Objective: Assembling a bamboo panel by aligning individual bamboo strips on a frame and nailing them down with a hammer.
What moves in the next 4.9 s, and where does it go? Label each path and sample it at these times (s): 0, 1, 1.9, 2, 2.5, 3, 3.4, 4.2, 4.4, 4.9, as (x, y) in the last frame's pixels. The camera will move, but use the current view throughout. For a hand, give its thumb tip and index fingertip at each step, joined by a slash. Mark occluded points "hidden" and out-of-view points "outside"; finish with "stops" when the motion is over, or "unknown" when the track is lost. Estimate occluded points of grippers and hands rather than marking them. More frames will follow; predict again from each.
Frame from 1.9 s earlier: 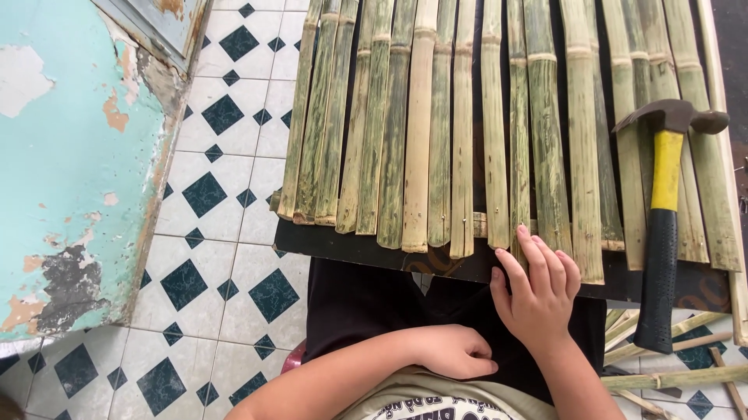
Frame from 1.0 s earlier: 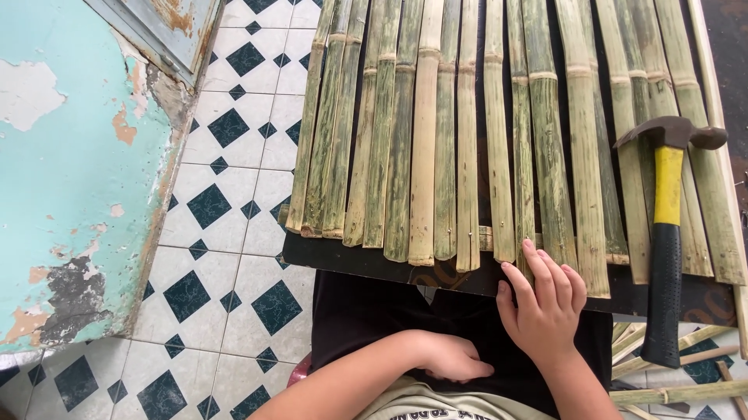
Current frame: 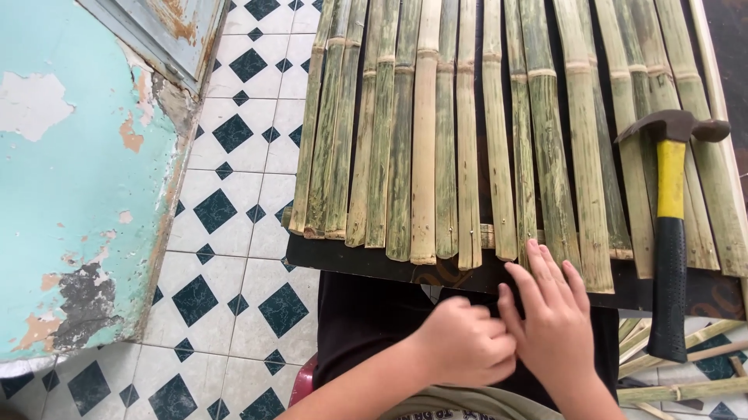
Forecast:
claw hammer with yellow and black handle: (671, 213) (671, 213) (677, 214) (686, 211) (675, 330) (586, 356) (565, 373) (530, 346) (530, 328) (532, 308)
left hand: (513, 347)/(489, 350) (507, 248)/(493, 217) (492, 246)/(490, 219) (492, 245)/(491, 219) (489, 243)/(489, 218) (490, 246)/(489, 217) (470, 246)/(482, 215) (451, 251)/(464, 222) (451, 259)/(443, 225) (481, 280)/(444, 226)
right hand: (504, 287)/(508, 267) (529, 277)/(524, 272) (659, 231)/(688, 236) (669, 228)/(690, 231) (650, 411)/(652, 375) (552, 375)/(544, 363) (533, 379)/(538, 386) (508, 356)/(511, 369) (505, 332)/(501, 336) (519, 314)/(519, 329)

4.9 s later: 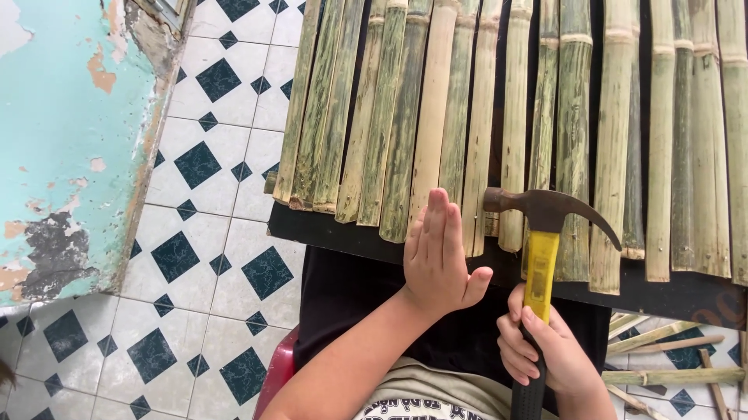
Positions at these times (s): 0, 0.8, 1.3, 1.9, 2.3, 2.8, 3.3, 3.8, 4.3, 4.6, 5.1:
left hand: (487, 273)/(453, 209) (501, 260)/(480, 198) (505, 258)/(494, 199) (507, 252)/(502, 201) (503, 241)/(499, 202) (499, 238)/(498, 202) (500, 238)/(498, 202) (499, 237)/(499, 201) stops
right hand: (521, 310)/(518, 324) (522, 325)/(508, 318) (523, 326)/(508, 319) (525, 327)/(506, 318) (525, 326)/(504, 317) (524, 325)/(492, 319) (524, 325)/(490, 318) (524, 323)/(487, 317) (524, 320)/(482, 313) stops

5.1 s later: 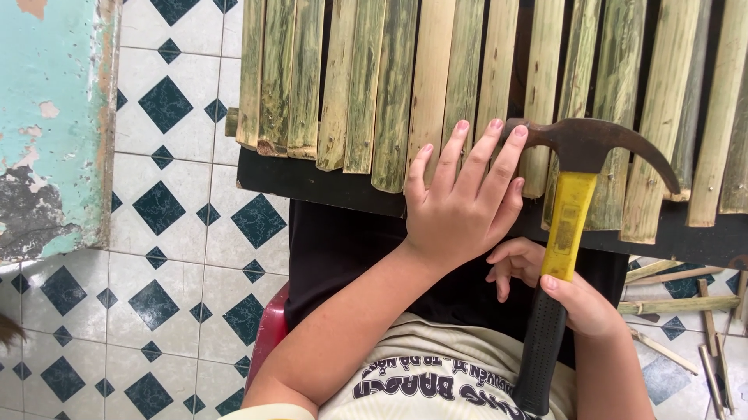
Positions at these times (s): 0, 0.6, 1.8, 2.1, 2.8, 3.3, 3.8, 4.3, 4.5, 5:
right hand: (542, 277)/(490, 263) (536, 267)/(488, 256) (541, 279)/(512, 254) (543, 273)/(523, 268) (539, 272)/(516, 265) (538, 272)/(516, 262) (539, 272)/(515, 263) (539, 273)/(499, 257) stops

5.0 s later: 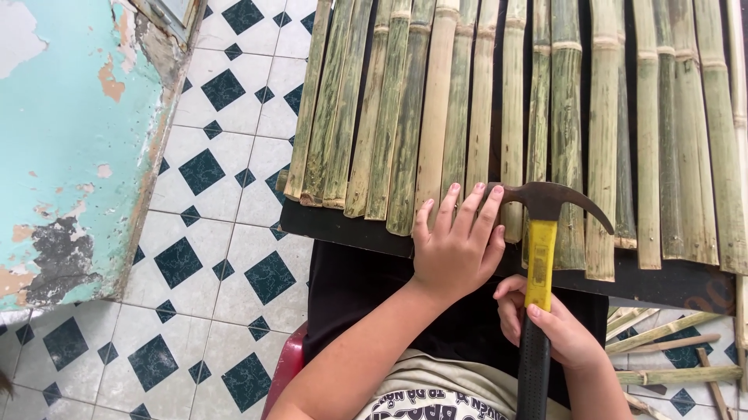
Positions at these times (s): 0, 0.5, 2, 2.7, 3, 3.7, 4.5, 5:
claw hammer with yellow and black handle: (539, 299) (539, 299) (527, 311) (523, 316) (527, 314) (532, 303) (545, 314) (536, 320)
left hand: (499, 225)/(500, 189) (500, 225)/(499, 191) (500, 220)/(493, 184) (492, 218)/(494, 185) (493, 220)/(491, 186) (495, 215)/(497, 186) (496, 228)/(478, 182) (501, 223)/(497, 194)
right hand: (526, 306)/(494, 298) (531, 308)/(500, 299) (502, 308)/(502, 312) (495, 312)/(500, 319) (499, 309)/(502, 317) (513, 302)/(523, 314) (538, 328)/(538, 331) (530, 336)/(528, 335)

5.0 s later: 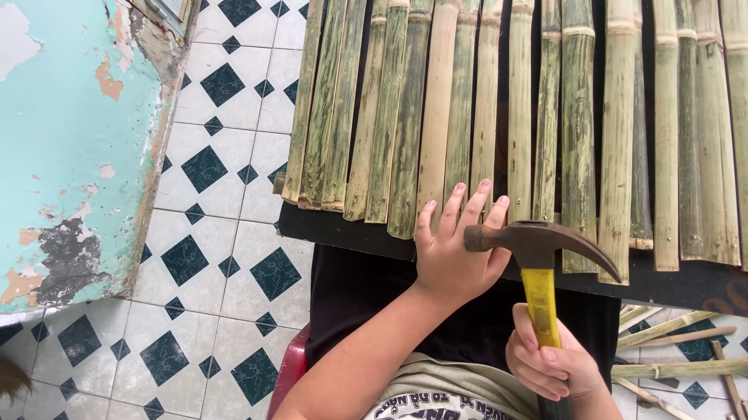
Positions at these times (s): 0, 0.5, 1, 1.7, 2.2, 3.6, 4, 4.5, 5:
claw hammer with yellow and black handle: (546, 334) (552, 332) (550, 328) (550, 316) (548, 310) (575, 341) (587, 338) (588, 336) (579, 343)
left hand: (509, 231)/(504, 199) (504, 231)/(506, 199) (504, 233)/(504, 199) (503, 233)/(505, 200) (499, 234)/(500, 200) (501, 224)/(492, 184) (502, 223)/(501, 186) (508, 224)/(535, 204) (529, 247)/(527, 208)
right hand: (539, 352)/(537, 348) (543, 346)/(543, 346) (530, 338)/(537, 341) (526, 323)/(537, 329) (524, 318)/(535, 326) (546, 327)/(544, 342) (556, 321)/(561, 341) (566, 319)/(556, 335) (556, 331)/(545, 351)

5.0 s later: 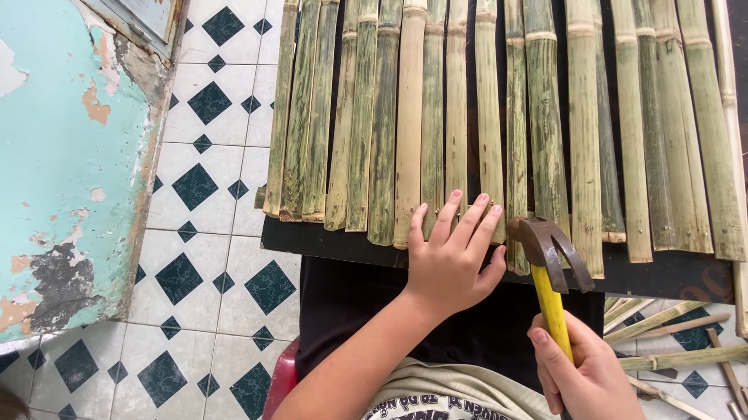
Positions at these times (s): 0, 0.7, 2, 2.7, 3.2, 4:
claw hammer with yellow and black handle: (557, 337) (545, 335) (536, 336) (538, 332) (536, 330) (539, 326)
left hand: (502, 246)/(497, 209) (498, 241)/(492, 205) (485, 235)/(495, 212) (496, 245)/(489, 207) (498, 243)/(489, 198) (503, 245)/(488, 198)
right hand: (535, 327)/(527, 347) (526, 328)/(515, 343) (512, 330)/(509, 343) (515, 323)/(503, 334) (513, 321)/(503, 335) (520, 322)/(505, 331)

